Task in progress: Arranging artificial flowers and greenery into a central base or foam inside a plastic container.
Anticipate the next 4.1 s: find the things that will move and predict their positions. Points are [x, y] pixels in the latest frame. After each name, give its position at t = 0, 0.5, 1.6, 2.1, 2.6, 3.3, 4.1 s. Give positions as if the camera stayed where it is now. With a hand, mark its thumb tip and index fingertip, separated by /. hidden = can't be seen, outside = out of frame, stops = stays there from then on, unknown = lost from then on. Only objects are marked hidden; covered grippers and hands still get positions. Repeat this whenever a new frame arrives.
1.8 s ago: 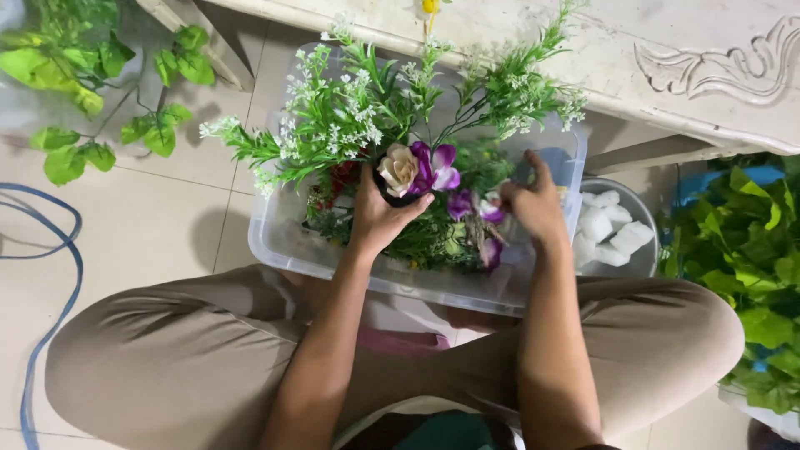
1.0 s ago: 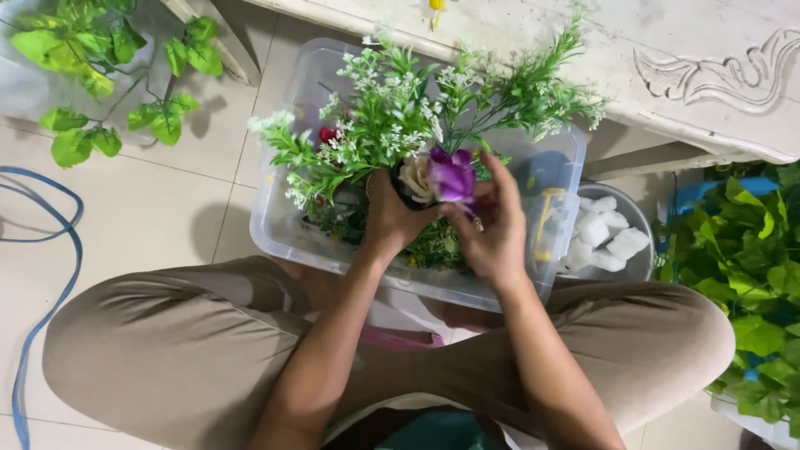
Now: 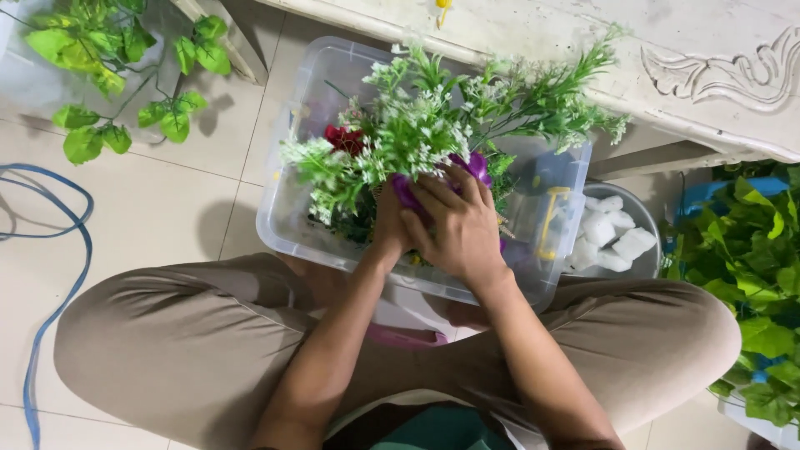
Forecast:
purple and white artificial flower: [406, 191] [402, 192] [403, 188] [401, 181] [398, 159] [405, 149] [416, 134]
left hand: [410, 175]/[415, 190] [419, 188]/[418, 179] [449, 199]/[430, 164] [446, 200]/[435, 186] [450, 195]/[437, 156] [470, 201]/[414, 139] [481, 197]/[423, 153]
right hand: [405, 211]/[413, 186] [410, 209]/[415, 198] [501, 183]/[498, 165] [526, 181]/[517, 175] [486, 163]/[461, 156] [480, 168]/[460, 165] [481, 180]/[478, 158]

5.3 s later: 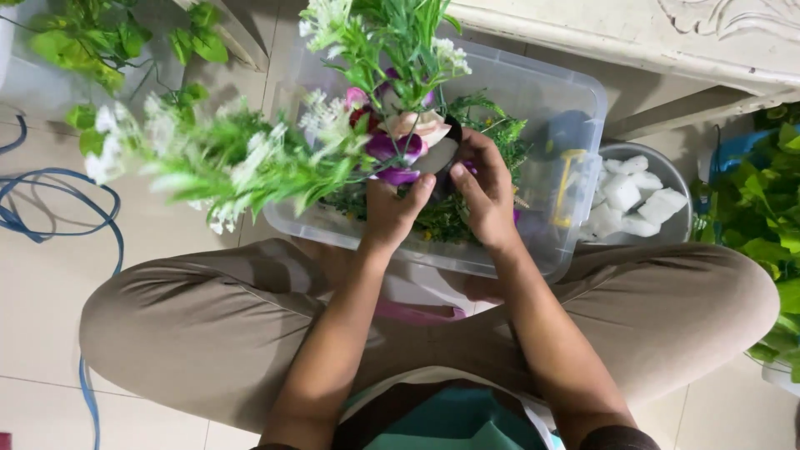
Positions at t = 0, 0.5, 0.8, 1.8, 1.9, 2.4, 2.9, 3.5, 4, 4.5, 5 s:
black pot with artificial flower arrangement: [416, 135] [397, 130] [391, 131] [403, 141] [406, 146] [431, 154] [400, 139] [388, 132] [394, 135] [398, 136] [400, 133]
left hand: [437, 180]/[425, 158] [426, 171]/[407, 139] [424, 169]/[407, 131] [418, 185]/[411, 145] [424, 192]/[418, 149] [449, 206]/[432, 143] [417, 183]/[398, 129] [407, 176]/[387, 131] [411, 174]/[391, 125] [415, 177]/[395, 126] [417, 174]/[401, 128]
right hand: [454, 170]/[460, 132] [459, 166]/[456, 149] [444, 189]/[445, 166] [442, 177]/[444, 162] [452, 167]/[451, 158] [495, 159]/[484, 156] [467, 162]/[461, 131] [438, 193]/[437, 170] [473, 154]/[474, 150] [455, 162]/[453, 154] [441, 224]/[434, 185]

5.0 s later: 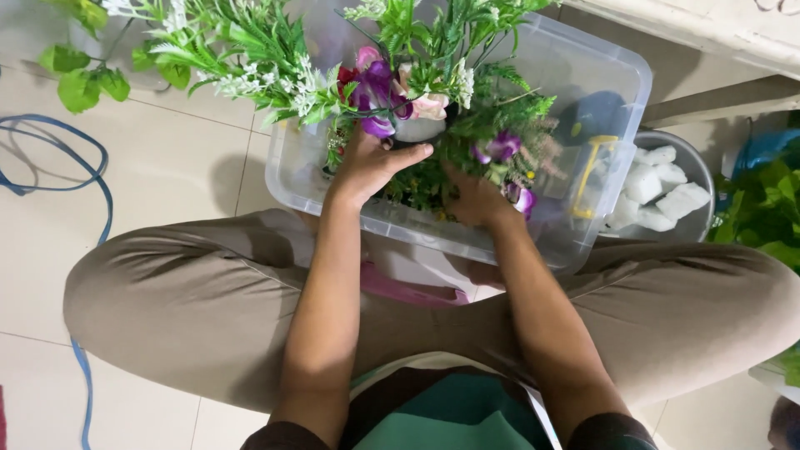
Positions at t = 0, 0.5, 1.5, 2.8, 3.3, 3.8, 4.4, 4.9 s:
left hand: [433, 154]/[419, 105] [439, 154]/[421, 100] [442, 155]/[424, 97] [442, 154]/[416, 95] [439, 154]/[414, 98] [445, 154]/[425, 98] [459, 147]/[427, 104] [458, 150]/[429, 101]
right hand: [451, 208]/[445, 169] [425, 200]/[416, 191] [452, 224]/[436, 204] [398, 202]/[413, 164] [412, 174]/[432, 179] [481, 191]/[474, 187] [427, 208]/[434, 217] [543, 157]/[530, 164]

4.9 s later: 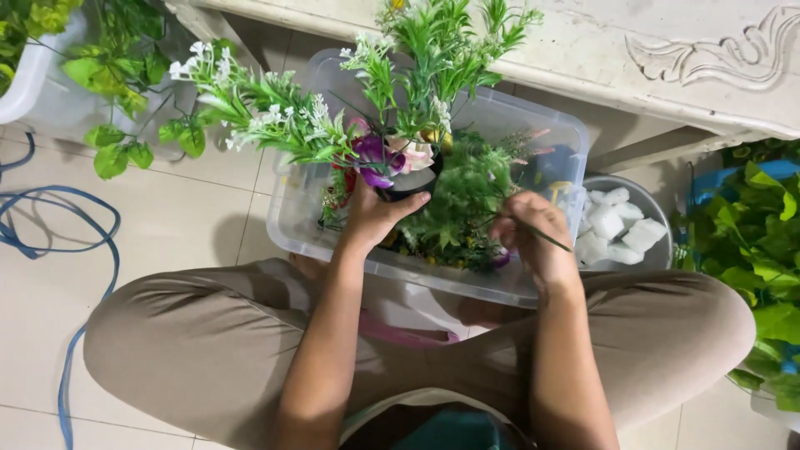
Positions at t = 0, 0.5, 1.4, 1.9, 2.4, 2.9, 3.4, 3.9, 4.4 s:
black pot with artificial flower arrangement: [405, 157] [407, 158] [419, 157] [437, 169] [443, 168] [441, 169] [442, 169] [458, 176] [460, 181]
green sprig with small white blossoms: [475, 188] [525, 158] [572, 146] [628, 150] [552, 141] [508, 161] [501, 174] [553, 160] [618, 155]
left hand: [439, 200]/[411, 157] [438, 200]/[424, 163] [451, 198]/[439, 163] [462, 217]/[454, 178] [465, 214]/[459, 180] [464, 210]/[455, 182] [450, 213]/[443, 182] [477, 221]/[468, 179] [476, 221]/[464, 181]
right hand: [520, 203]/[509, 210] [557, 226]/[555, 218] [509, 206]/[536, 168] [550, 217]/[559, 197] [544, 223]/[541, 201] [535, 227]/[524, 211] [526, 231]/[518, 223] [546, 228]/[543, 218] [581, 223]/[582, 203]

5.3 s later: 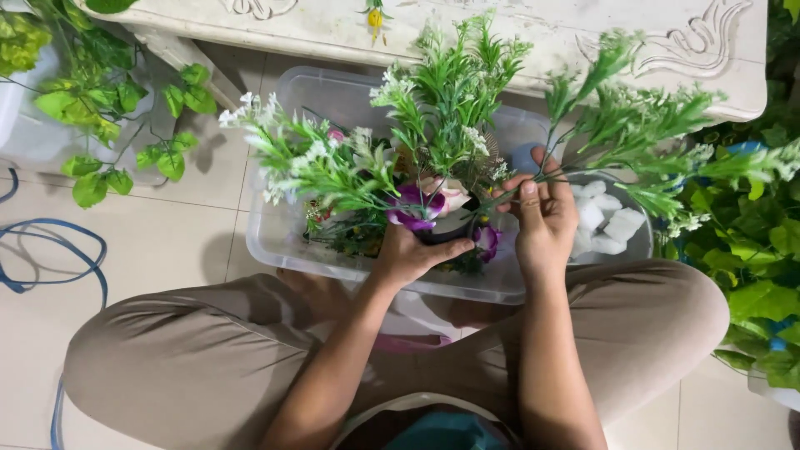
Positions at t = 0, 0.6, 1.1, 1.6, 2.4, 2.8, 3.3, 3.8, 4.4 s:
black pot with artificial flower arrangement: [438, 200] [438, 200] [436, 206] [427, 208] [431, 200] [440, 197] [437, 197] [444, 200] [490, 208]
green sprig with small white blossoms: [625, 140] [618, 145] [612, 148] [577, 156] [569, 149] [557, 153] [550, 154] [557, 140] hidden
left hand: [476, 248]/[461, 207] [477, 255]/[462, 204] [472, 244]/[456, 207] [480, 233]/[469, 212] [466, 231]/[454, 198] [466, 227]/[444, 229] [472, 227]/[459, 201] [486, 228]/[453, 185] [464, 217]/[478, 182]
right hand: [534, 182]/[542, 152] [515, 193]/[514, 176] [496, 202]/[499, 197] [474, 215]/[480, 209] [487, 195]/[496, 206] [466, 213]/[482, 207] [468, 197]/[480, 211] [479, 207]/[487, 180] [517, 216]/[506, 189]

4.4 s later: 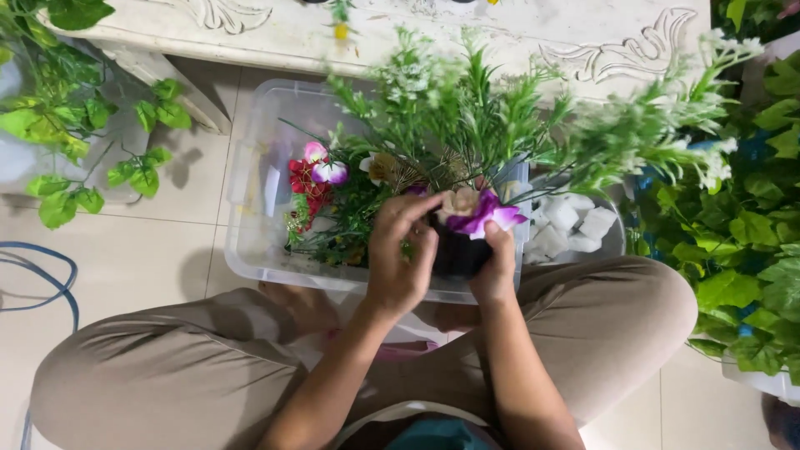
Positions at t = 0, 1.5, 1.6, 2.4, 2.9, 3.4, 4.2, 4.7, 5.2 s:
black pot with artificial flower arrangement: [462, 217] [433, 241] [430, 241] [419, 243] [423, 243] [421, 245] [421, 251] [419, 254] [419, 258]
left hand: [436, 228]/[447, 193] [419, 205]/[410, 214] [424, 201]/[419, 208] [412, 205]/[405, 220] [409, 193]/[413, 233] [405, 203]/[404, 229] [423, 220]/[416, 226] [430, 214]/[419, 232] [415, 215]/[406, 243]
right hand: [489, 225]/[478, 198] [463, 258]/[463, 222] [455, 248]/[462, 193] [459, 219]/[449, 228] [454, 203]/[457, 238] [453, 210]/[464, 244] [438, 220]/[436, 234] [436, 223]/[431, 221] [431, 231]/[434, 221]

